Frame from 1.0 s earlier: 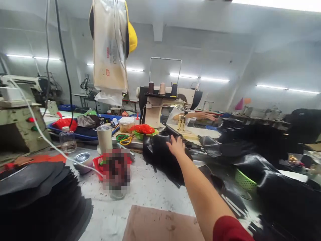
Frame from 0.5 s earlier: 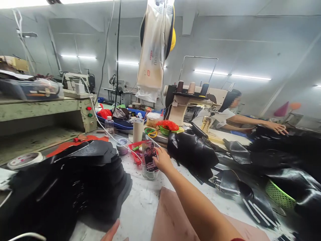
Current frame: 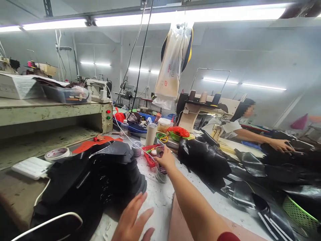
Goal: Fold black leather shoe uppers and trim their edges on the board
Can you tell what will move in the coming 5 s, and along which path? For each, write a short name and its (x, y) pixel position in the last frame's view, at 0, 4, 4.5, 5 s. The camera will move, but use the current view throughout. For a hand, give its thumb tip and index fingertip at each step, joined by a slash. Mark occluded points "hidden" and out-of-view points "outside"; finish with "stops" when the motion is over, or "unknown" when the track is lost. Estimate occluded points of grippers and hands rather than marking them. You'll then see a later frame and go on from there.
left hand: (148, 222)/(153, 209) outside outside outside

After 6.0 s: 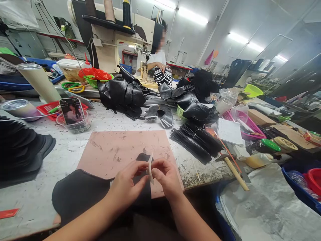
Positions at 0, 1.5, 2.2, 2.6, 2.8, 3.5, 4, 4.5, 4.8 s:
white reinforcement patch: (151, 169) (153, 162) (153, 158) (152, 164) (152, 171) (149, 185) (149, 182) (172, 165) (163, 163)
white reinforcement patch: (150, 169) (153, 163) (153, 159) (153, 165) (152, 174) (149, 188) (148, 183) (105, 147) (107, 144)
left hand: (147, 175)/(150, 170) (150, 172)/(149, 170) (149, 171)/(148, 170) (148, 176)/(147, 175) (151, 178)/(151, 178) (151, 180)/(152, 178) (148, 172)/(146, 175) (99, 139)/(96, 145) (124, 152)/(122, 155)
right hand: (151, 170)/(152, 168) (153, 173)/(148, 177) (151, 172)/(147, 177) (148, 177)/(148, 180) (149, 175)/(153, 178) (151, 176)/(152, 183) (155, 176)/(157, 183) (185, 166)/(186, 173) (168, 169)/(167, 174)

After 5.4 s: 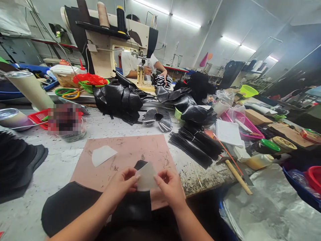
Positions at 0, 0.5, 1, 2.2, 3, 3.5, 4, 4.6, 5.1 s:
black leather shoe upper: (95, 201) (95, 201) (95, 201) (95, 201) (104, 211) (111, 192) (100, 194) stops
white reinforcement patch: (146, 177) (144, 181) (143, 174) (142, 174) (150, 165) (154, 160) stops
white reinforcement patch: (103, 155) (103, 155) (103, 155) (103, 155) (96, 163) (92, 150) (79, 206) (90, 208) (95, 205)
left hand: (143, 175)/(138, 175) (142, 182)/(140, 183) (133, 172)/(130, 171) (132, 173)/(131, 176) (91, 230)/(104, 216) (125, 215)/(129, 193) (75, 217)/(75, 216) (73, 213)/(69, 228) (75, 211)/(72, 225)
right hand: (159, 173)/(160, 178) (161, 173)/(157, 177) (153, 167)/(155, 171) (149, 174)/(147, 170) (103, 166)/(100, 158) (97, 152)/(96, 153) (98, 211)/(102, 192) (108, 194)/(112, 199) (108, 193)/(111, 199)

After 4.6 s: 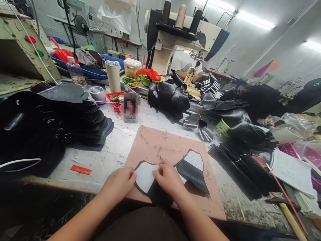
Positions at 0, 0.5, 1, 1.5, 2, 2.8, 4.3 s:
black leather shoe upper: (177, 171) (177, 171) (177, 171) (177, 167) (170, 134) (159, 139) (159, 139)
white reinforcement patch: (194, 160) (194, 160) (194, 160) (193, 152) (181, 127) stops
white reinforcement patch: (145, 176) (145, 176) (145, 176) (142, 166) (139, 139) stops
thin black leather strips: hidden hidden hidden hidden hidden (229, 160) (260, 198)
left hand: (133, 174)/(131, 183) (133, 173)/(131, 182) (132, 176)/(136, 177) (157, 182)/(169, 182) (174, 140)/(175, 145) (221, 160)/(219, 161) (208, 146)/(208, 145)
right hand: (156, 171)/(160, 177) (155, 171)/(159, 177) (150, 181)/(156, 171) (197, 172)/(194, 167) (230, 155)/(229, 153) (229, 160)/(228, 155) (271, 205)/(258, 195)

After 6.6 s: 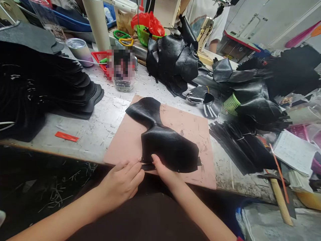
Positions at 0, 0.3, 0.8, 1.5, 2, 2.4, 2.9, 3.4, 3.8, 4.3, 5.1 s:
black leather shoe upper: (160, 137) (161, 137) (161, 136) (160, 135) (160, 133) (157, 133) (156, 133) (156, 131) (148, 132) stops
thin black leather strips: (148, 167) (149, 165) (150, 167) (157, 165) (164, 164) (167, 162) (169, 162) (174, 160) (125, 152) (121, 156) (124, 158)
left hand: (135, 176)/(142, 173) (136, 178)/(141, 175) (137, 175)/(141, 176) (151, 174)/(152, 162) (156, 177)/(158, 165) (160, 169)/(157, 171) (162, 170)/(161, 169) (164, 171)/(165, 168) (148, 165)/(151, 165) (148, 159)/(144, 160) (160, 167)/(156, 161)
right hand: (153, 155)/(151, 153) (153, 156)/(153, 151) (155, 157)/(153, 152) (162, 158)/(161, 161) (173, 159)/(173, 151) (174, 155)/(174, 150) (173, 152)/(172, 143) (179, 155)/(178, 149) (167, 160)/(161, 154) (160, 163)/(157, 155) (165, 162)/(159, 158)

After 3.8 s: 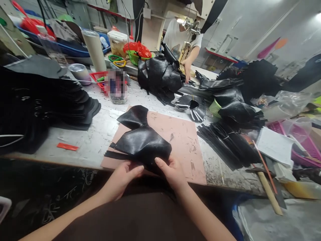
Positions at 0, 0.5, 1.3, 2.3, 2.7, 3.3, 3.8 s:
left hand: (142, 165)/(144, 166) (141, 160)/(138, 162) (151, 165)/(148, 162) (152, 165)/(151, 163) (155, 169)/(151, 168) (157, 169)/(154, 168) (155, 169)/(152, 168)
right hand: (156, 158)/(152, 155) (151, 162)/(149, 156) (155, 161)/(151, 158) (158, 162)/(162, 166) (158, 164)/(163, 171) (158, 166)/(162, 173) (158, 167)/(157, 164)

